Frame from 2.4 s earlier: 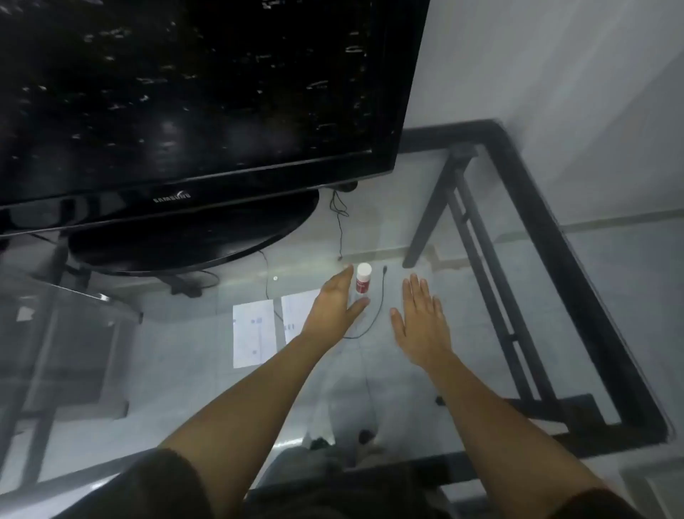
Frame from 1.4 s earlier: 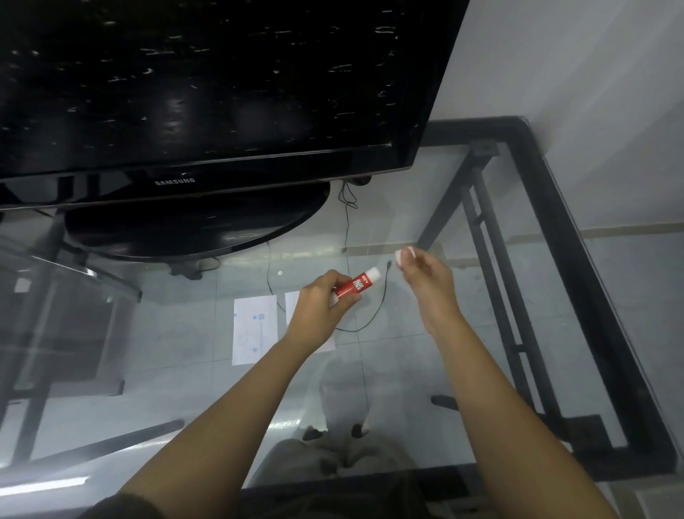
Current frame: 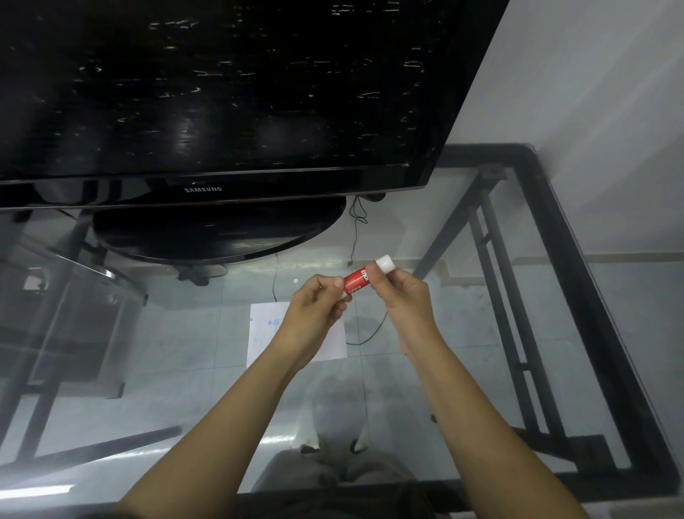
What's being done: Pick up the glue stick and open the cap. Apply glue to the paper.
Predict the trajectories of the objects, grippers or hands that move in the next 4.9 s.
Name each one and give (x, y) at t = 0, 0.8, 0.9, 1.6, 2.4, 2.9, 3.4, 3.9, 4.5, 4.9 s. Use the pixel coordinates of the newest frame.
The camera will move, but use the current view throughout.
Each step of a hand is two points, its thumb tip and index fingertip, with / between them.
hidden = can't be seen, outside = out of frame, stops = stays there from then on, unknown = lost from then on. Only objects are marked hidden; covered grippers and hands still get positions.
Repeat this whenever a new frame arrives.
red and white glue stick: (362, 278) (354, 272) (355, 272) (354, 266) (320, 261) (306, 292) (317, 358) (329, 368) (314, 333) (322, 328)
white paper with small blue mark: (326, 334) (326, 334) (326, 334) (326, 334) (322, 329) (346, 354) stops
left hand: (343, 279)/(346, 288) (323, 269)/(334, 276) (328, 274)/(334, 280) (333, 280)/(330, 268) (301, 279)/(302, 268) (283, 302)/(288, 295) (329, 370)/(319, 349) (337, 380)/(330, 359) (327, 347)/(318, 335) (332, 341)/(322, 328)
right hand: (368, 264)/(362, 276) (362, 258)/(356, 271) (363, 257)/(356, 272) (362, 252)/(356, 266) (333, 331)/(338, 288) (360, 372)/(361, 325) stops

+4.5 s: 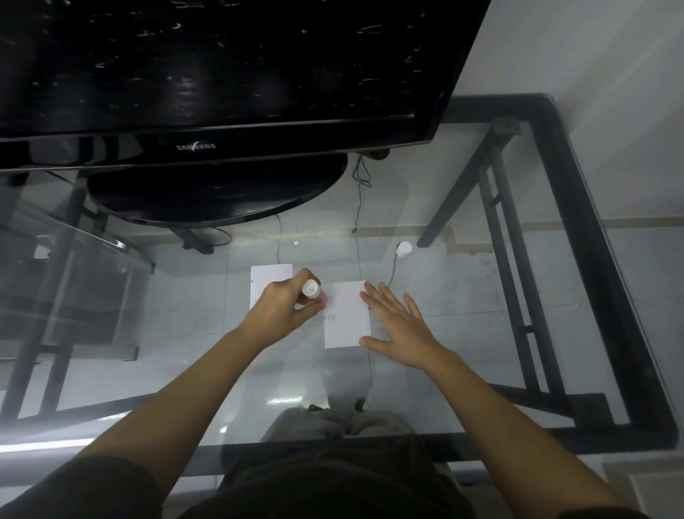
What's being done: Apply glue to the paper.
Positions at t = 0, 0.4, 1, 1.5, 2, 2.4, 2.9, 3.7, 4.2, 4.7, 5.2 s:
red and white glue stick: (314, 293) (322, 289) (340, 311) (339, 324) (339, 278) (343, 295) (347, 297) (359, 307) (362, 297) (350, 259) (328, 267)
left hand: (327, 307)/(318, 295) (332, 301)/(322, 288) (349, 330)/(343, 313) (347, 337)/(341, 319) (348, 297)/(340, 280) (350, 306)/(342, 289) (355, 311)/(349, 293) (365, 323)/(361, 302) (369, 312)/(364, 291) (360, 273)/(348, 255) (337, 278)/(326, 263)
right hand: (359, 336)/(362, 290) (359, 337)/(362, 290) (362, 341)/(365, 294) (357, 342)/(360, 295) (359, 336)/(364, 286) (358, 337)/(377, 277) (358, 335)/(382, 277) (358, 336)/(382, 277) (358, 335)/(381, 277) (357, 337)/(376, 278) (359, 337)/(366, 285)

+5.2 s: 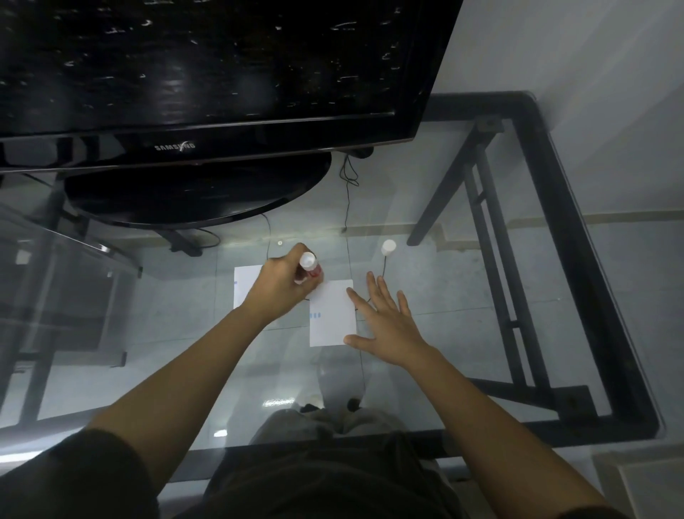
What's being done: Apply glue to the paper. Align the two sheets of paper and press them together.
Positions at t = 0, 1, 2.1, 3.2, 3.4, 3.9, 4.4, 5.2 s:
red and white glue stick: (311, 266) (352, 229) (370, 229) stops
white paper with small blue mark: (332, 312) (332, 312) (329, 314) (352, 284) (332, 289) (325, 316) (330, 302) (333, 302)
white paper with blue printed diagram: (247, 288) (247, 288) (242, 306) (329, 305) (326, 316) (326, 316) hidden hidden
left hand: (320, 277)/(309, 262) (361, 244)/(352, 224) (245, 325)/(247, 302) (313, 283)/(316, 279) (317, 272)/(319, 283) (316, 286)/(317, 282) (315, 284)/(308, 282) (313, 283)/(305, 282)
right hand: (344, 336)/(351, 284) (370, 303)/(396, 268) (329, 322)/(354, 284) (359, 314)/(357, 288) (338, 324)/(336, 291) (345, 285)/(348, 277) (348, 275)/(351, 273) (349, 274)/(353, 273)

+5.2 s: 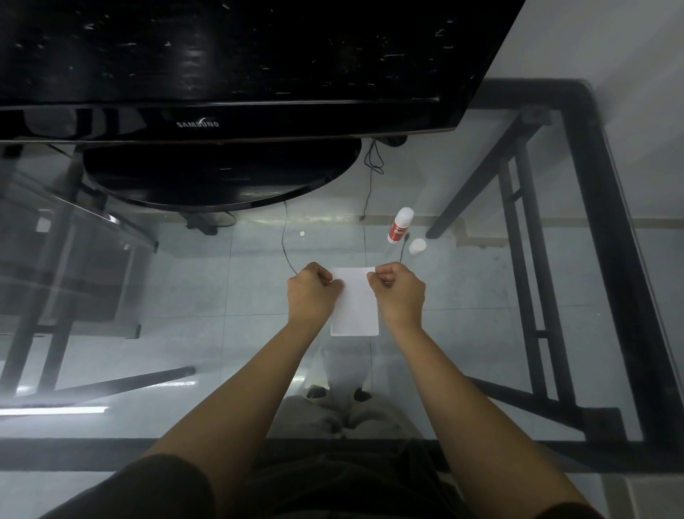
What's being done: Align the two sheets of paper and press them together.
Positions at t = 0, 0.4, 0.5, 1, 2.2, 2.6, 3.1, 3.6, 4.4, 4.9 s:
left hand: (334, 279)/(326, 277) (335, 279)/(323, 275) (335, 278)/(322, 272) (337, 280)/(332, 260) (289, 279)/(345, 264) (285, 305)/(344, 301) (295, 303)/(339, 290) (335, 309)/(331, 273) stops
right hand: (374, 272)/(378, 272) (372, 273)/(377, 270) (371, 272)/(378, 268) (362, 303)/(361, 275) (359, 308)/(357, 273) (353, 314)/(356, 274) (352, 315)/(355, 274) (351, 316)/(356, 272) (345, 364)/(347, 318) (350, 346)/(353, 304)

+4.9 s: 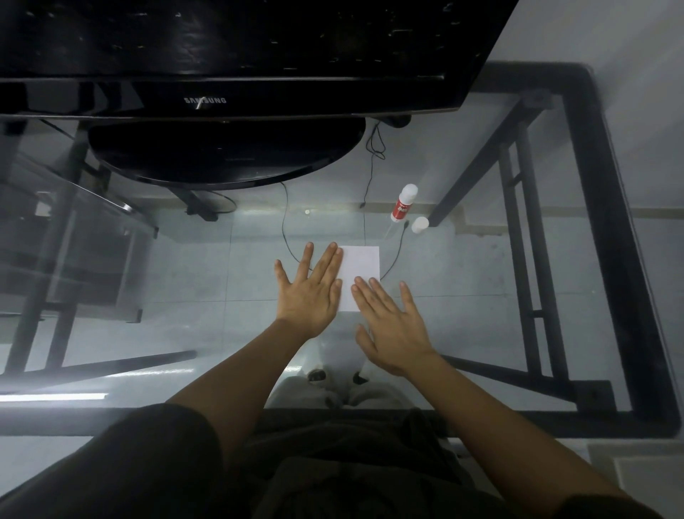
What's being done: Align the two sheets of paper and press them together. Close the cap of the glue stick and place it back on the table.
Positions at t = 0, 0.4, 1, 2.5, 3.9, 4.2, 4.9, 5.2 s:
red and white glue stick: (403, 204) (403, 204) (403, 204) (403, 204) (364, 202) (369, 193) (378, 196) (377, 192)
left hand: (338, 280)/(333, 246) (337, 279)/(334, 246) (338, 279)/(334, 247) (348, 306)/(341, 242) (362, 209)/(347, 210) (366, 199)/(353, 201) (353, 197)/(357, 204) (349, 190)/(358, 229)
right hand: (354, 320)/(356, 280) (354, 293)/(355, 257) (365, 276)/(371, 242) (367, 302)/(379, 246) (397, 206)/(386, 210) (377, 182)/(371, 196) (390, 184)/(380, 192) (388, 180)/(380, 186)

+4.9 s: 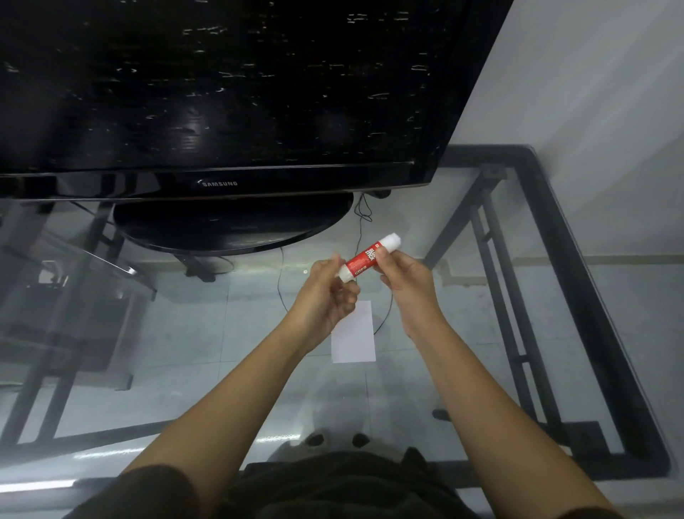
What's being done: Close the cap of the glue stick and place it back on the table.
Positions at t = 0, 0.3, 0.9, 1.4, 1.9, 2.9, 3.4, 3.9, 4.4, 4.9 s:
red and white glue stick: (367, 258) (365, 255) (362, 248) (360, 248) (364, 246) (350, 249) (357, 256) (361, 251) (384, 267) (390, 277)
white glue stick cap: hidden hidden hidden hidden hidden (391, 258) (381, 238) (380, 232) (394, 255) (395, 269)
left hand: (345, 259)/(349, 265) (342, 253)/(351, 286) (335, 247)/(354, 288) (337, 249)/(352, 283) (344, 245)/(355, 276) (346, 273)/(333, 260) (347, 276)/(339, 257) (353, 272)/(342, 254) (334, 285)/(323, 260) (321, 302)/(309, 276)
right hand: (376, 248)/(368, 254) (374, 245)/(367, 249) (372, 237)/(365, 239) (371, 241)/(365, 238) (376, 239)/(367, 238) (392, 264)/(397, 251) (384, 243)/(380, 227) (381, 239)/(386, 224) (383, 267)/(382, 268) (384, 282)/(388, 269)

